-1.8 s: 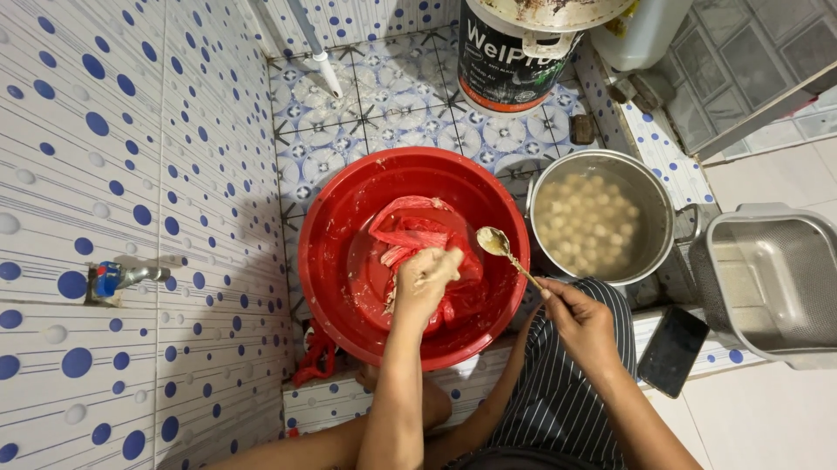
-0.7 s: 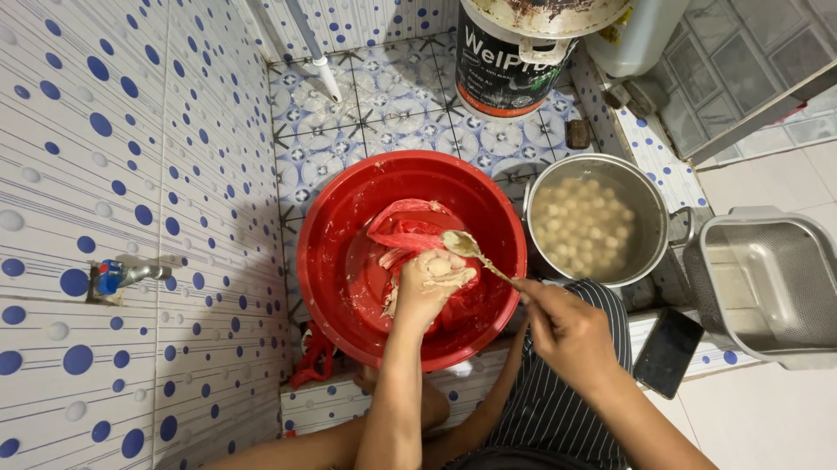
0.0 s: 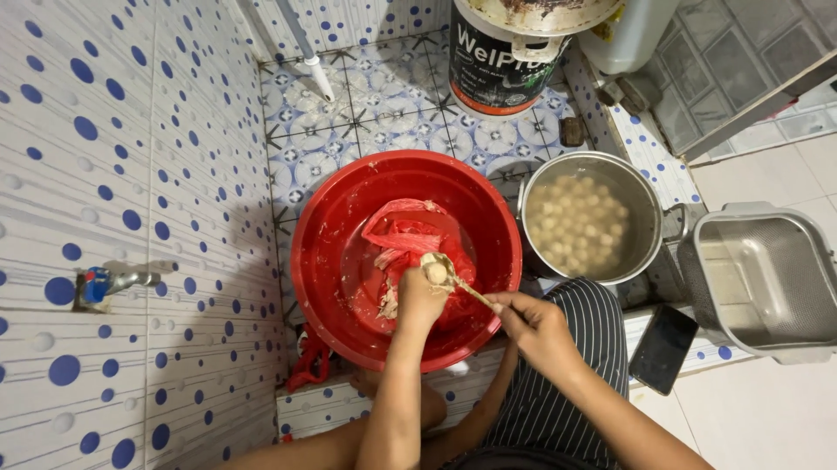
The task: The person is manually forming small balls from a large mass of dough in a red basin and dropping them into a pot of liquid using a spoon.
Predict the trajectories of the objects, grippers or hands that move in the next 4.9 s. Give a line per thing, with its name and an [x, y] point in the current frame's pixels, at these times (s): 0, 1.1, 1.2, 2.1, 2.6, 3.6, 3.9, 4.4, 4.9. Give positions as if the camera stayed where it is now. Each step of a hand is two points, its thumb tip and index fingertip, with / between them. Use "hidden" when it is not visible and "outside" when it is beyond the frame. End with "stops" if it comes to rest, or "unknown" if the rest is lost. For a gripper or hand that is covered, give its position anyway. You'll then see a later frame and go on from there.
metal spoon: [462, 283] [618, 225] [613, 220] [547, 219] [544, 219] [543, 221] [479, 257] [449, 280] [418, 304]
red plastic bag: [412, 253] [412, 253] [412, 253] [410, 264] [408, 262] [420, 276] [419, 266] stops
lump of beige dough: [433, 279] [382, 297] [380, 296] [393, 309] [411, 298] [404, 301] [394, 292] [378, 287] [380, 286]
left hand: [446, 286]/[442, 280] [394, 284]/[385, 290] [398, 282]/[392, 296] [411, 300]/[399, 300] [464, 286]/[463, 283] [420, 314]/[416, 298] [408, 307]/[406, 284] [387, 293]/[382, 271] [390, 288]/[387, 268]
right hand: [500, 311]/[486, 297] [626, 251]/[622, 242] [622, 254]/[621, 242] [565, 257]/[562, 241] [562, 254]/[560, 241] [562, 251]/[557, 242] [512, 289]/[497, 276] [472, 322]/[468, 333] [449, 320]/[435, 314]

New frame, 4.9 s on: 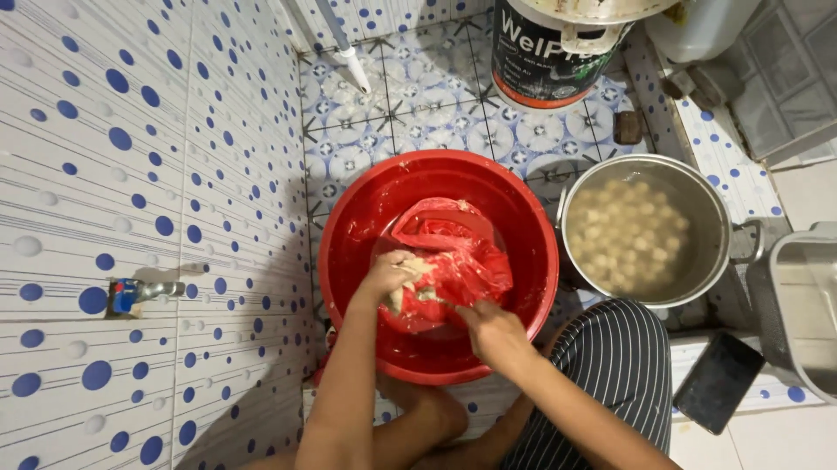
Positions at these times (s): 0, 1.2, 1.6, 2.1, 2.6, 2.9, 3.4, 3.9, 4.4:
metal spoon: [442, 300] [471, 307] [497, 300] [498, 296] [498, 292] [500, 285] [499, 282] stops
lump of beige dough: [407, 275] [405, 264] [408, 275] [423, 282] [424, 271] [417, 270] [421, 271] [416, 273] [424, 274]
left hand: [416, 279]/[414, 258] [393, 240]/[398, 228] [417, 266]/[394, 233] [408, 252]/[412, 256] [436, 266]/[426, 246] [414, 250]/[424, 256] [441, 262]/[430, 243] [416, 261]/[410, 272] [435, 267]/[427, 263]
right hand: [472, 320]/[459, 312] [502, 332]/[491, 325] [534, 327]/[528, 316] [534, 324]/[528, 315] [538, 321]/[526, 315] [540, 316]/[527, 308] [541, 311]/[528, 303] stops

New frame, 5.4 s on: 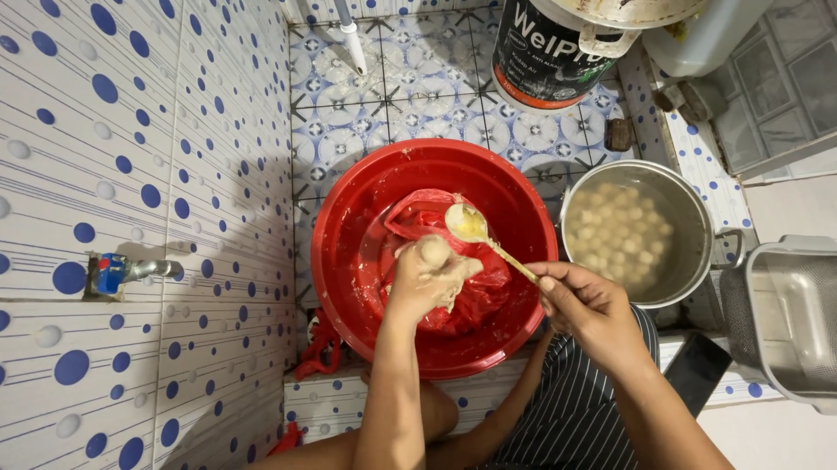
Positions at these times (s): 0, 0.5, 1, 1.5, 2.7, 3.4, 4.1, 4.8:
metal spoon: [492, 243] [480, 245] [465, 266] [535, 251] [637, 229] [631, 231] [459, 301] [458, 298]
lump of beige dough: [439, 272] [440, 269] [434, 263] [421, 285] [411, 299] [421, 298] [382, 275] [365, 255]
small dough ball: [433, 249] [436, 255] [430, 252] [515, 231] hidden hidden hidden hidden
left hand: [476, 267]/[458, 273] [469, 268]/[455, 253] [454, 264]/[449, 258] [434, 295]/[428, 285] [427, 315]/[406, 295] [434, 314]/[415, 283] [394, 285]/[385, 259] [370, 255]/[361, 236]
right hand: [548, 279]/[533, 266] [535, 296]/[522, 268] [512, 305]/[493, 277] [569, 278]/[562, 282] [649, 263]/[644, 252] [644, 267]/[638, 253] [475, 313]/[463, 313] [474, 310]/[472, 319]

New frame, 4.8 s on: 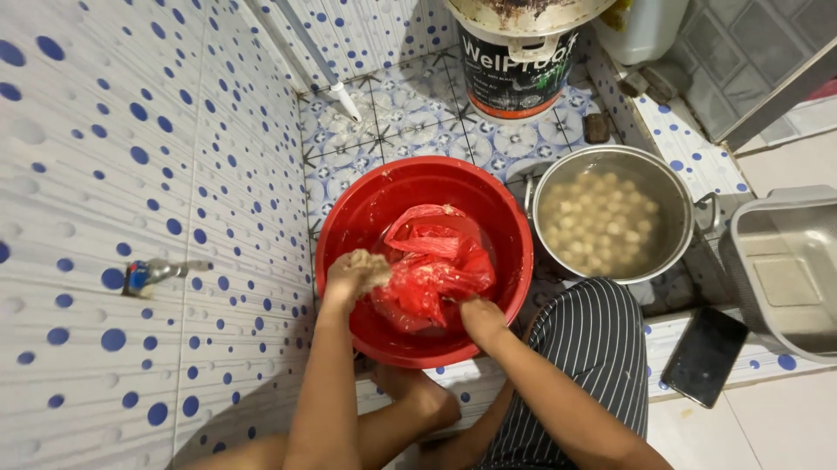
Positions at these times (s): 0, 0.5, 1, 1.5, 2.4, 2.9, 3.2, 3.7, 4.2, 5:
metal spoon: [455, 299] [459, 280] [497, 286] [492, 297] [455, 291] [438, 287] [470, 287] [467, 281] [465, 279] [407, 253]
lump of beige dough: [366, 270] [333, 261] [340, 230] [351, 245] [340, 310] [376, 303] [390, 294] [403, 292] [402, 290] [403, 275]
left hand: [370, 268]/[362, 254] [273, 231]/[320, 246] [317, 198]/[318, 212] [328, 206]/[329, 227] [320, 300]/[340, 265] [384, 280]/[365, 288] [383, 261]/[391, 271] [413, 279]/[400, 271] [417, 273]/[402, 278] [421, 270]/[412, 264]
right hand: [471, 308]/[471, 317] [484, 296]/[481, 296] [529, 310]/[520, 304] [527, 321]/[519, 322] [457, 307]/[455, 311] [470, 303]/[459, 300] [499, 311]/[494, 305] [503, 306]/[488, 300] [501, 305]/[487, 299] [451, 285]/[439, 265]

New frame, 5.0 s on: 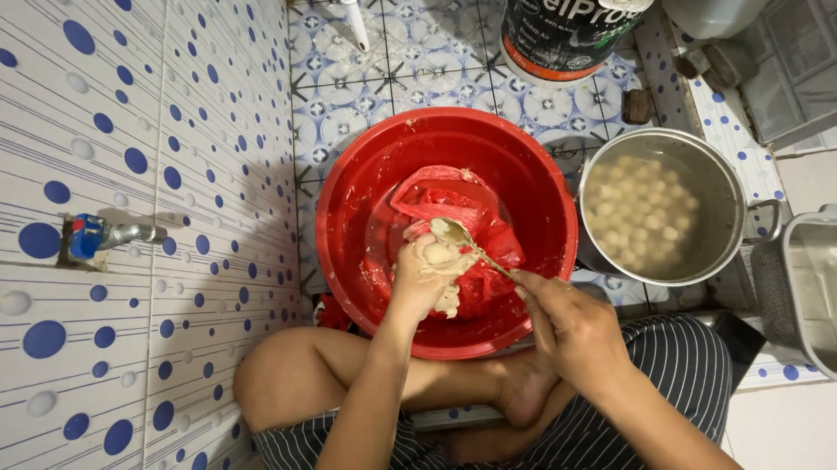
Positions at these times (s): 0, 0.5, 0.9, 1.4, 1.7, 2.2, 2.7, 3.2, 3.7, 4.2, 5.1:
metal spoon: [475, 248] [469, 257] [495, 260] [659, 221] [643, 221] [636, 236] [672, 236] [675, 245] stops
lump of beige dough: [445, 265] [439, 268] [441, 260] [429, 269] [423, 271] [405, 289] [411, 278] [414, 262] [410, 265] [420, 276] [436, 278]
small dough ball: [438, 252] [437, 243] [473, 244] [645, 205] hidden hidden hidden hidden hidden hidden hidden
left hand: [469, 262]/[456, 252] [458, 263]/[452, 254] [453, 257]/[452, 255] [442, 259]/[436, 263] [435, 288]/[433, 268] [405, 296]/[408, 276] [419, 276]/[417, 273] [396, 254]/[410, 253] [407, 250]/[404, 246] [435, 259]/[420, 253] [449, 259]/[439, 264]
right hand: [529, 296]/[521, 271] [511, 288]/[497, 277] [541, 286]/[530, 282] [677, 251]/[673, 245] [664, 247]/[658, 240] [656, 256]/[650, 254] [689, 275]/[685, 265] stops

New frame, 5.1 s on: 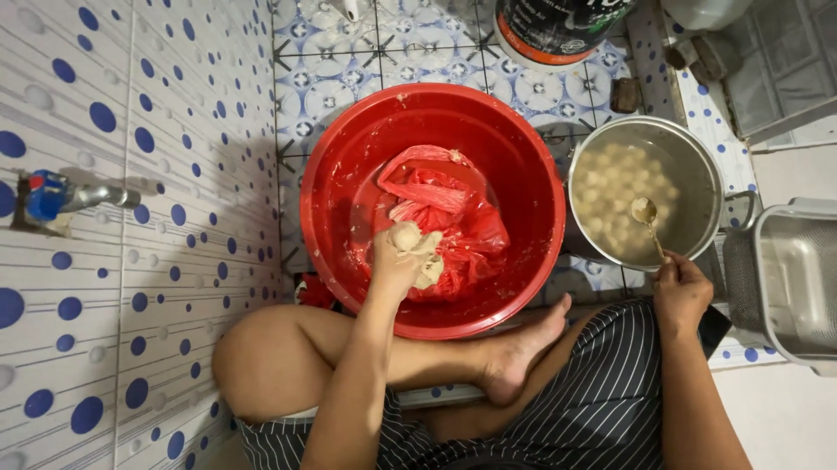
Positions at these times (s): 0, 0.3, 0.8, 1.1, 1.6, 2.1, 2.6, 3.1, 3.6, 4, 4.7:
metal spoon: [653, 230] [650, 228] [659, 223] [634, 233] [483, 222] [462, 231] [449, 235] [457, 252] [610, 222] [643, 199] [643, 218]
lump of beige dough: [420, 257] [416, 251] [424, 255] [425, 250] [427, 255] [421, 252] [425, 254] [422, 251] [422, 252] [422, 253] [403, 262]
small dough ball: [405, 236] [407, 234] [409, 231] [411, 233] [415, 236] [418, 237] [415, 236] [432, 243] [590, 194] hidden hidden
left hand: [434, 238]/[424, 243] [432, 231]/[426, 240] [437, 248]/[419, 247] [446, 237]/[437, 239] [445, 242]/[435, 247] [454, 243]/[439, 230] [445, 249]/[435, 247] [433, 253]/[431, 245] [431, 244]/[427, 247] [430, 263]/[426, 247] [407, 271]/[402, 264]
right hand: [670, 264]/[666, 256] [669, 263]/[663, 255] [675, 258]/[670, 250] [644, 242]/[635, 227] [527, 259]/[519, 243] [510, 268]/[497, 255] [491, 263]/[482, 256] [497, 278]/[488, 274] [635, 251]/[631, 259] [655, 228]/[651, 221] [660, 257]/[658, 247]

